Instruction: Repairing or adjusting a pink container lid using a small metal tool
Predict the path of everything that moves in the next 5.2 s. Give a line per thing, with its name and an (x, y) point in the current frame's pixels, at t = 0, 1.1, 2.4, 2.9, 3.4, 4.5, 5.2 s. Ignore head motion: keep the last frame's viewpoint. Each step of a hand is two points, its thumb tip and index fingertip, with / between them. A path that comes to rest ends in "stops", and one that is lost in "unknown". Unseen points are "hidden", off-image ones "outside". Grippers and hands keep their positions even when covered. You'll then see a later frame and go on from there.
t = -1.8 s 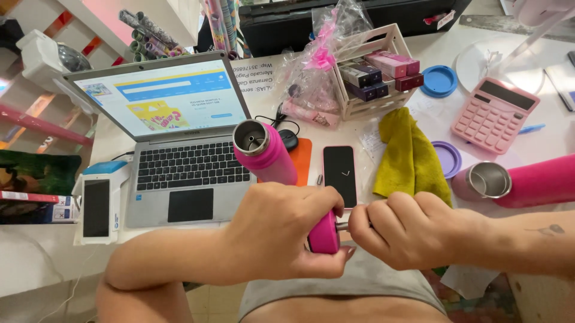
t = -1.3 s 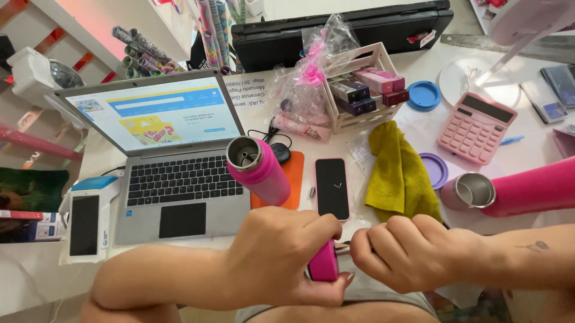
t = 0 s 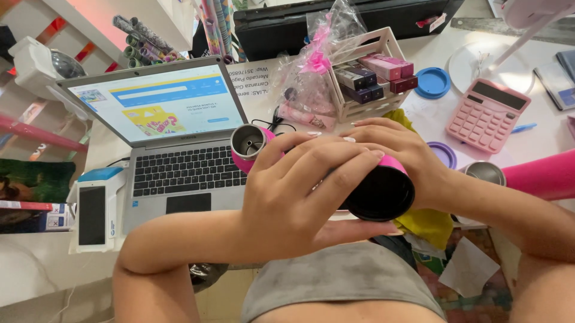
pink bottle lid: (379, 187) (384, 181) (387, 182) (330, 111) (354, 159) (293, 200) hidden
curved metal straw: hidden hidden hidden (367, 174) (400, 154) hidden hidden
left hand: (397, 230)/(376, 157) (401, 224)/(383, 145) (416, 228)/(378, 142) (338, 128)/(322, 99) (376, 172)/(371, 119) (297, 209)/(298, 184) (302, 198)/(318, 195)
right hand: (371, 211)/(349, 156) (385, 185)/(363, 151) (361, 174)/(342, 145) (374, 164)/(355, 150) (373, 158)/(374, 143) (301, 201)/(300, 218) (296, 214)/(296, 220)

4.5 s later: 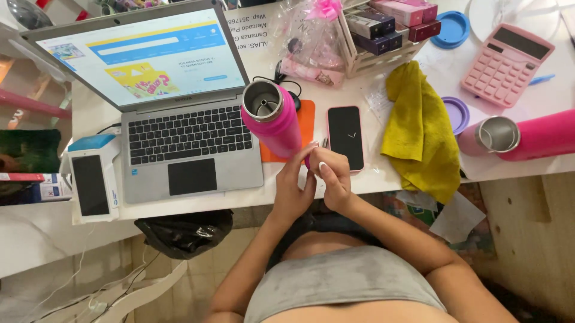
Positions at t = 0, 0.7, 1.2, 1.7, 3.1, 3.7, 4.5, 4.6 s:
pink bottle lid: (309, 162) hidden hidden hidden (338, 183) (383, 143) (390, 105) (381, 110)
curved metal straw: hidden hidden hidden hidden hidden (359, 100) (349, 75) (338, 77)
left hand: (312, 171)/(314, 146) (321, 160)/(336, 157) (318, 164)/(322, 178) (336, 148)/(332, 155) (329, 161)/(335, 187) (316, 61)/(344, 105) (297, 55)/(333, 99) (292, 65)/(329, 106)
right hand: (324, 164)/(320, 180) (309, 177)/(308, 181) (311, 169)/(305, 171) (290, 173)/(283, 168) (332, 212)/(357, 147) (388, 152)/(381, 117) (391, 132)/(377, 81) (404, 105)/(357, 96)

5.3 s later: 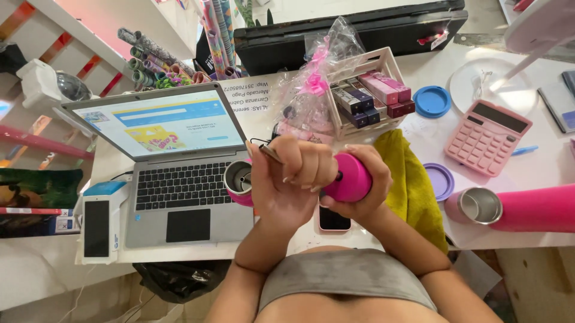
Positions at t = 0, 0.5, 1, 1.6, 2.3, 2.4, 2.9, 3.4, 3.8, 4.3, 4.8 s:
pink bottle lid: (348, 177) (407, 200) (382, 207) (365, 188) (347, 187) (353, 198) (362, 192) (353, 176) (365, 188) (359, 187) (371, 173)
curved metal straw: (292, 161) (345, 204) (343, 201) hidden hidden hidden (326, 222) hidden hidden hidden hidden
left hand: (247, 145)/(288, 182) (314, 209)/(322, 198) (343, 208)/(344, 209) (337, 192)/(326, 210) (327, 197)/(324, 219) (330, 207)/(318, 228) (337, 208)/(363, 236) (336, 182)/(333, 193) (341, 196)/(339, 216) (337, 183)/(348, 172) (347, 188)/(337, 193)
right hand: (317, 204)/(355, 152) (389, 236)/(391, 171) (358, 243)/(357, 183) (363, 241)/(337, 167) (339, 223)/(320, 168) (372, 228)/(322, 176) (386, 226)/(336, 174) (356, 203)/(329, 164) (361, 229)/(340, 169) (325, 206)/(346, 157) (337, 193)/(366, 141)

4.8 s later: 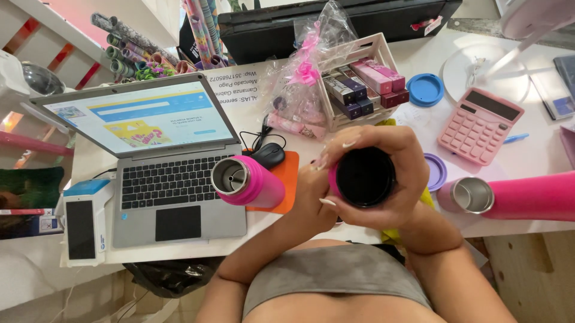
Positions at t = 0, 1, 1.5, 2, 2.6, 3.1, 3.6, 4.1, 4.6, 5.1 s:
pink bottle lid: (363, 177) (381, 205) (398, 173) (411, 232) (377, 215) (361, 203) (371, 160) (353, 157) (349, 173) (334, 163)
curved metal straw: hidden hidden hidden hidden hidden hidden (330, 171) (343, 135) (328, 137) (320, 145)
left hand: (339, 188)/(328, 192) (351, 200)/(344, 209) (358, 188)/(353, 201) (351, 206)/(339, 226) (343, 203)/(331, 208) (338, 212)/(329, 195) (339, 174)/(329, 161) (342, 172)/(333, 138) (368, 192)/(358, 135) (338, 155)/(345, 140)
right hand: (328, 198)/(358, 144) (337, 220)/(370, 162) (379, 192)/(372, 142) (393, 258)/(389, 207) (357, 229)/(349, 190) (338, 218)/(334, 179) (385, 171)/(364, 131) (379, 140)/(334, 144) (371, 148)/(346, 158) (340, 171)/(355, 131)

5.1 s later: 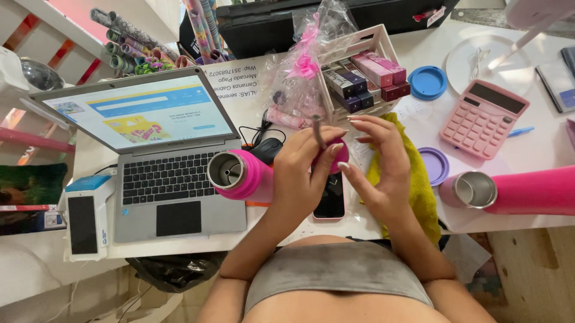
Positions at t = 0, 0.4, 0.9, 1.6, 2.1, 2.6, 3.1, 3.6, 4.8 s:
pink bottle lid: (333, 155) (331, 151) (329, 145) (323, 162) (337, 181) (352, 196) (343, 222) (333, 176) (321, 199)
curved metal straw: (319, 136) (350, 156) (345, 163) (358, 192) (385, 176) (403, 161) (423, 142) (453, 114) (336, 163)
left hand: (338, 146)/(345, 131) (348, 159)/(336, 145) (341, 155)/(330, 131) (328, 174)/(321, 140) (364, 174)/(344, 154) (376, 210)/(362, 194) (351, 229)/(362, 234) (328, 156)/(354, 167) (333, 188)/(335, 182)
right hand: (340, 163)/(355, 122) (327, 162)/(340, 158) (366, 166)/(323, 167) (374, 202)/(329, 193) (405, 178)/(365, 194) (429, 145)/(393, 186) outside (486, 97)/(426, 150) (331, 163)/(319, 167)

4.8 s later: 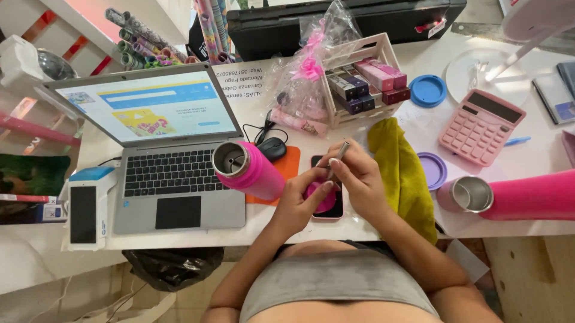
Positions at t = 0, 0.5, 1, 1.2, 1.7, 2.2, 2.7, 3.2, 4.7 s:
pink bottle lid: (321, 196) (313, 207) (305, 217) (307, 218) (303, 218) (311, 201) (305, 193) (309, 183) (312, 174)
curved metal straw: (337, 160) (333, 164) (301, 161) (312, 161) (326, 180) (343, 173) (330, 187) (334, 179) (331, 189)
left hand: (332, 185)/(335, 180) (326, 182)/(330, 183) (301, 175)/(313, 181) (311, 176)/(319, 182) (323, 182)/(323, 185) (313, 187)/(307, 167) (312, 196)/(322, 186) (308, 181)/(305, 164) (314, 179)/(303, 164)
right hand: (332, 160)/(321, 164) (326, 176)/(323, 154) (328, 186)/(322, 175) (332, 182)/(327, 165) (330, 181)/(333, 176) (345, 179)/(344, 175) (336, 192)/(335, 192) (338, 187)/(335, 180) (340, 195)/(337, 186)

